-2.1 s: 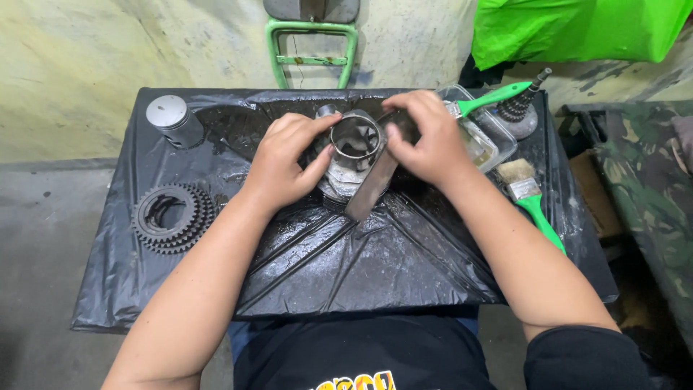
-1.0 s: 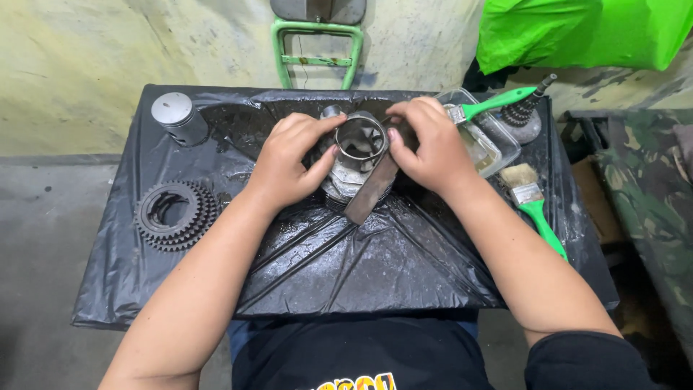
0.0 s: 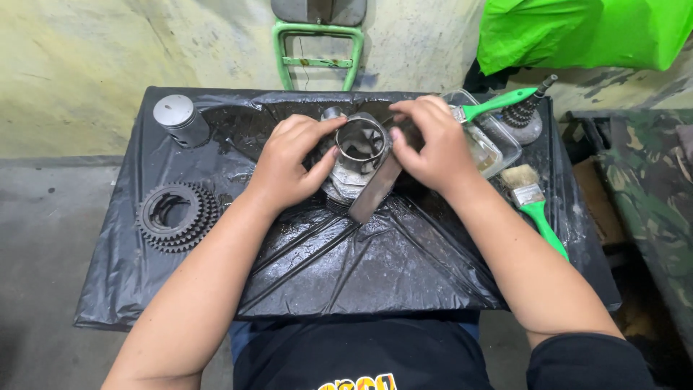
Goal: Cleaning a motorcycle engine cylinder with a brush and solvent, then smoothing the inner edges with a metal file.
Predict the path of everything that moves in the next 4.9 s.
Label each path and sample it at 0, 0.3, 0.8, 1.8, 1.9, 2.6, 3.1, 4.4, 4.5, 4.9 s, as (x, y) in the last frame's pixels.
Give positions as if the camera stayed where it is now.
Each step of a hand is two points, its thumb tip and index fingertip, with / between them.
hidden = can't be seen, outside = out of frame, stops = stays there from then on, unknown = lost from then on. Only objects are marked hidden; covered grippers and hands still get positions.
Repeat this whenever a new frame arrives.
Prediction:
wooden-handled wire brush: (386, 172) (404, 152) (396, 159) (386, 171) (386, 172) (394, 161) (382, 182) (400, 156) (413, 143) (389, 169)
right hand: (392, 131)/(390, 110) (413, 114)/(414, 103) (407, 119)/(414, 85) (393, 127)/(392, 108) (395, 126)/(395, 104) (401, 122)/(401, 102) (386, 135)/(383, 118) (408, 116)/(407, 106) (424, 108)/(422, 101) (395, 126)/(393, 114)

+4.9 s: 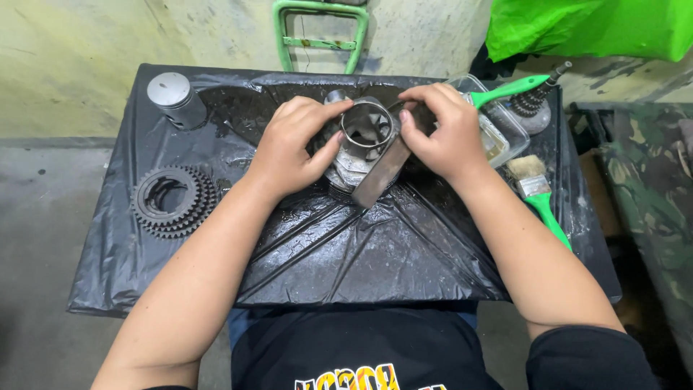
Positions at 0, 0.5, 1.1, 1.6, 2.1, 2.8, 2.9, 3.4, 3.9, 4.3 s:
wooden-handled wire brush: (394, 157) (388, 167) (389, 162) (402, 155) (412, 139) (395, 156) (389, 164) (397, 152) (402, 147) (408, 142)
left hand: (344, 134)/(350, 105) (345, 135)/(351, 106) (344, 134)/(350, 105) (344, 134)/(352, 106) (343, 134)/(351, 105) (342, 136)/(350, 107) (343, 136)/(350, 107) (344, 134)/(350, 105) (333, 132)/(349, 106) (362, 160)/(354, 104)
right hand: (402, 112)/(400, 99) (394, 121)/(390, 106) (400, 115)/(396, 100) (409, 111)/(405, 98) (428, 97)/(425, 90) (409, 110)/(408, 92) (403, 115)/(401, 98) (408, 106)/(406, 92) (418, 100)/(419, 104) (426, 97)/(429, 106)

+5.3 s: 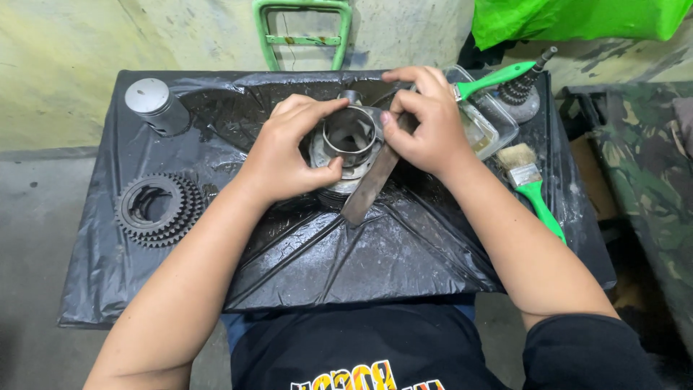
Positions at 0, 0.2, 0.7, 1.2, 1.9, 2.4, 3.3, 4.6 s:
wooden-handled wire brush: (380, 169) (403, 135) (389, 151) (391, 160) (401, 142) (391, 150) (397, 142) (389, 160)
left hand: (337, 160)/(346, 102) (333, 162)/(347, 102) (334, 163)/(348, 105) (334, 162)/(347, 109) (333, 162)/(346, 108) (334, 162)/(346, 109) (334, 163)/(345, 110) (324, 147)/(332, 98)
right hand: (385, 115)/(401, 124) (415, 91)/(423, 100) (398, 103)/(406, 106) (396, 110)/(402, 107) (412, 92)/(419, 101) (402, 98)/(413, 107) (407, 93)/(416, 105) (391, 107)/(403, 117)

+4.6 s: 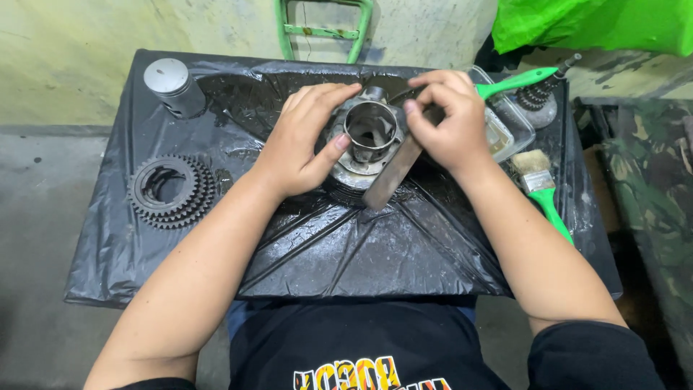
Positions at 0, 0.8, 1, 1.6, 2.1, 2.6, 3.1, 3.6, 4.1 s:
wooden-handled wire brush: (405, 157) (406, 152) (421, 134) (427, 131) (405, 152) (399, 160) (416, 139) (424, 133) (419, 134)
right hand: (411, 104)/(422, 115) (415, 100)/(427, 111) (433, 86)/(442, 100) (439, 84)/(451, 95) (414, 99)/(428, 111) (405, 105)/(424, 118) (427, 91)/(440, 104) (435, 83)/(448, 98) (434, 83)/(448, 98)

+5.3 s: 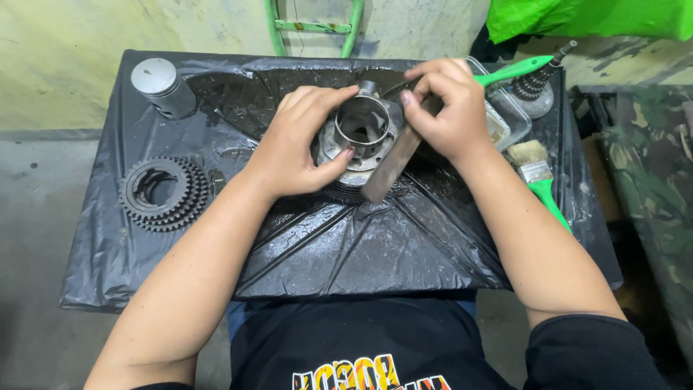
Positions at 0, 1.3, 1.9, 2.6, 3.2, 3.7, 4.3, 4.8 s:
wooden-handled wire brush: (404, 147) (413, 134) (414, 128) (421, 127) (486, 60) (474, 62) (457, 65) (378, 96)
left hand: (350, 152)/(357, 92) (347, 150)/(353, 94) (331, 145)/(355, 91) (332, 145)/(352, 90) (332, 147)/(356, 91) (333, 146)/(355, 89) (334, 146)/(356, 91) (335, 138)/(341, 76)
right hand: (405, 94)/(421, 106) (418, 83)/(434, 96) (421, 79)/(435, 93) (453, 71)/(442, 99) (521, 28)/(451, 92) (508, 30)/(447, 97) (479, 39)/(431, 118) (408, 121)/(382, 91)

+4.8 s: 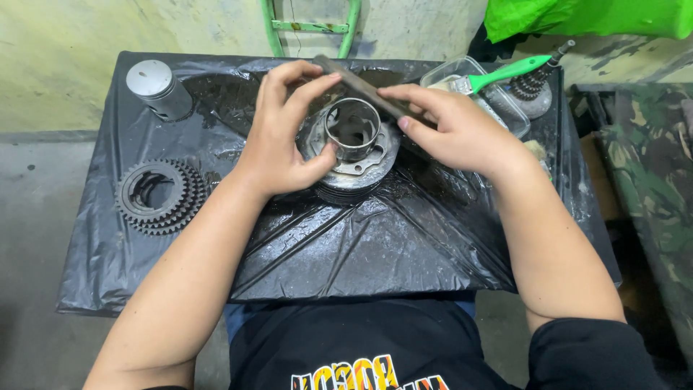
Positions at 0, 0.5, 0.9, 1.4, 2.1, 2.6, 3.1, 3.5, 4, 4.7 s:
wooden-handled wire brush: (374, 99) (381, 110) (387, 111) (392, 104) (382, 106) (385, 112) (388, 116) (382, 113) (389, 113) (394, 109)
right hand: (404, 123)/(378, 93) (415, 137)/(388, 110) (422, 134)/(392, 111) (428, 130)/(398, 102) (413, 132)/(386, 104) (419, 137)/(389, 107) (426, 136)/(392, 112) (405, 140)/(392, 118) (418, 140)/(401, 119) (422, 137)/(404, 116)

